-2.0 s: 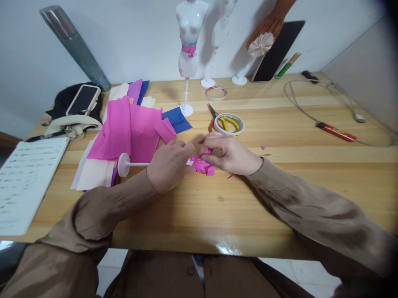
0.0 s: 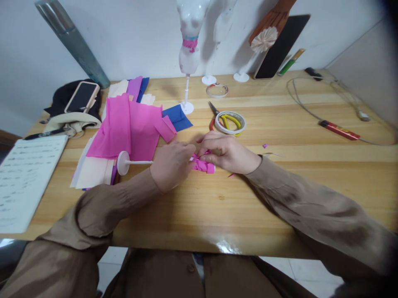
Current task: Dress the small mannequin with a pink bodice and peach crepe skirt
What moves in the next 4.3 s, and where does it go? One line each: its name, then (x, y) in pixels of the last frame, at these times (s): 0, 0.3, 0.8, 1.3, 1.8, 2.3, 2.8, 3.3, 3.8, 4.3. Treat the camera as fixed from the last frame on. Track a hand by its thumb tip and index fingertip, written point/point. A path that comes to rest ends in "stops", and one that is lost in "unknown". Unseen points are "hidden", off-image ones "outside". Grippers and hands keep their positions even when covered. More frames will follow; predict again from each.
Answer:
left hand: (193, 160)/(192, 157) (194, 161)/(192, 158) (194, 159)/(194, 157) (196, 158)/(196, 164) (194, 160)/(192, 166) (189, 160)/(188, 170) (191, 161)/(188, 170) (189, 160)/(192, 161) stops

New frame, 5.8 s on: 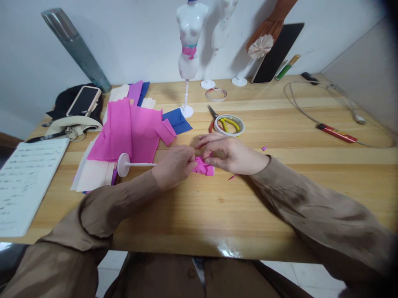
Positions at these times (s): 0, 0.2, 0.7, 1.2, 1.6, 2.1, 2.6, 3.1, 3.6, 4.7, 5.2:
small white mannequin with pink bodice: (198, 166) (198, 166) (197, 165) (197, 165) (196, 164) (196, 157) (196, 147) (196, 134) (194, 128) (193, 128) (197, 128)
scissors with red and yellow handles: (218, 120) (218, 120) (218, 120) (218, 120) (218, 120) (218, 120) (218, 120) (218, 120) (218, 120) (220, 121) (239, 109)
white tape roll: (229, 125) (229, 125) (229, 125) (229, 125) (229, 125) (229, 125) (229, 125) (227, 118) (207, 137) (197, 144) (197, 144)
left hand: (193, 161)/(190, 166) (191, 159)/(189, 165) (191, 157)/(191, 162) (190, 157)/(191, 161) (191, 152)/(191, 160) (194, 167)/(188, 155) unknown
right hand: (204, 160)/(205, 161) (204, 159)/(205, 162) (202, 157)/(208, 161) (209, 147)/(206, 141) (210, 147)/(208, 146) (220, 144)/(220, 144) (262, 135)/(261, 136) (216, 134)/(218, 134) (211, 146)/(200, 147) (219, 130)/(219, 116) (240, 118)/(239, 104)

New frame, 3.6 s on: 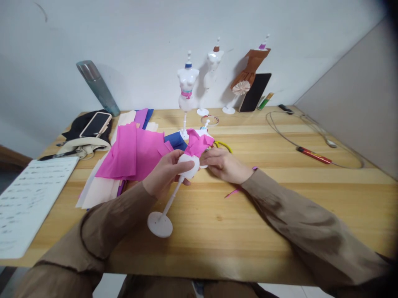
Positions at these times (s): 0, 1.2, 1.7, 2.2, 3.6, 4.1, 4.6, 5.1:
small white mannequin with pink bodice: (193, 151) (192, 151) (196, 152) (187, 142) (184, 160) stops
scissors with red and yellow handles: (216, 143) (215, 144) (230, 135) (251, 146) (219, 159) (218, 162) (219, 163) (218, 160)
white tape roll: (205, 159) (195, 165) stops
left hand: (200, 163)/(193, 161) (198, 160)/(192, 160) (197, 165)/(192, 149) (180, 149)/(180, 136) (177, 159)/(175, 158) (180, 161)/(178, 160) stops
right hand: (208, 165)/(199, 166) (215, 151)/(215, 139) (232, 142)/(230, 130) (243, 153)/(236, 124) (224, 161)/(209, 152) (224, 165)/(208, 154) (226, 165)/(209, 156) (224, 162)/(211, 153)

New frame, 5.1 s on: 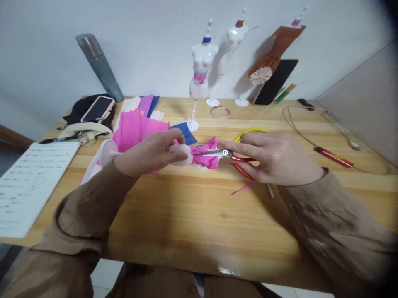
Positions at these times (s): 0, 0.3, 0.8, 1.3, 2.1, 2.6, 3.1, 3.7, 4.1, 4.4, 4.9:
small white mannequin with pink bodice: (193, 155) (193, 155) (194, 154) (194, 153) (194, 151) (201, 136) (203, 139) (209, 148) (195, 130) (195, 131) (209, 142)
scissors with red and yellow handles: (232, 154) (231, 155) (231, 155) (230, 156) (234, 165) (199, 195) (204, 203) (208, 206) stops
small pink crepe paper scrap: hidden hidden hidden hidden hidden hidden hidden (223, 153) (241, 155) (240, 168) (240, 168)
left hand: (189, 153)/(184, 152) (190, 152)/(185, 152) (190, 153)/(185, 153) (189, 154)/(185, 150) (188, 153)/(185, 147) (198, 146)/(192, 142) (213, 154)/(198, 149) (224, 164)/(204, 156) (204, 140)/(195, 141) (208, 143)/(195, 143) (223, 166)/(203, 153)
right hand: (236, 156)/(221, 146) (235, 156)/(219, 146) (235, 157)/(218, 146) (234, 159)/(218, 147) (239, 166)/(219, 157) (206, 199)/(191, 191) (206, 183)/(203, 183) (217, 161)/(224, 169) (230, 159)/(233, 164) (232, 153)/(227, 150) (214, 155)/(238, 170)

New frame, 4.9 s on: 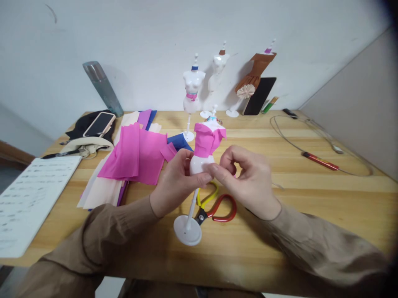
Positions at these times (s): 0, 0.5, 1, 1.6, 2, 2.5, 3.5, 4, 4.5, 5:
small white mannequin with pink bodice: (203, 153) (206, 155) (203, 152) (207, 144) (208, 149) (204, 147) (202, 161) (201, 157) (193, 154) (194, 156)
left hand: (216, 175)/(199, 163) (219, 181)/(200, 167) (216, 175)/(198, 163) (211, 171)/(198, 154) (209, 172)/(190, 166) (202, 163)/(185, 159) (207, 162)/(193, 163) (205, 154)/(199, 157) (196, 149)/(189, 153) (196, 147)/(189, 155)
right hand: (208, 165)/(230, 178) (210, 153)/(228, 168) (216, 153)/(225, 168) (213, 162)/(203, 146) (208, 172)/(198, 157) (225, 157)/(218, 139) (206, 165)/(207, 174) (204, 158)/(206, 171) (206, 154)/(208, 150) (201, 152)/(206, 160)

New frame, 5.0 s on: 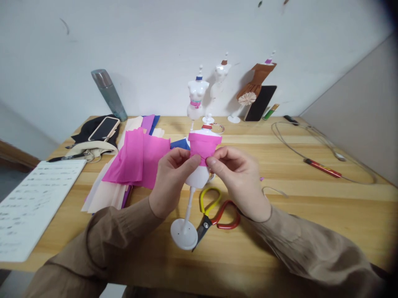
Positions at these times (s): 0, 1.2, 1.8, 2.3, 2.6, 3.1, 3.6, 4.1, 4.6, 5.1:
small white mannequin with pink bodice: (200, 162) (206, 164) (212, 177) (213, 178) (200, 163) (201, 164) (201, 164) (195, 161) (197, 161) (201, 160)
left hand: (203, 154)/(195, 161) (209, 166)/(198, 160) (214, 187)/(207, 173) (218, 189)/(206, 172) (202, 171)/(190, 160) (203, 171)/(189, 159) (203, 169)/(188, 162) (203, 165)/(186, 159) (205, 164)/(191, 158) (180, 150)/(188, 157)
right hand: (206, 159)/(212, 167) (237, 158)/(240, 152) (243, 171)/(240, 162) (244, 177)/(240, 174) (230, 155)/(232, 158) (211, 163)/(213, 168) (206, 169)/(213, 166) (199, 170)/(201, 159) (210, 163)/(206, 159) (197, 175)/(206, 159)

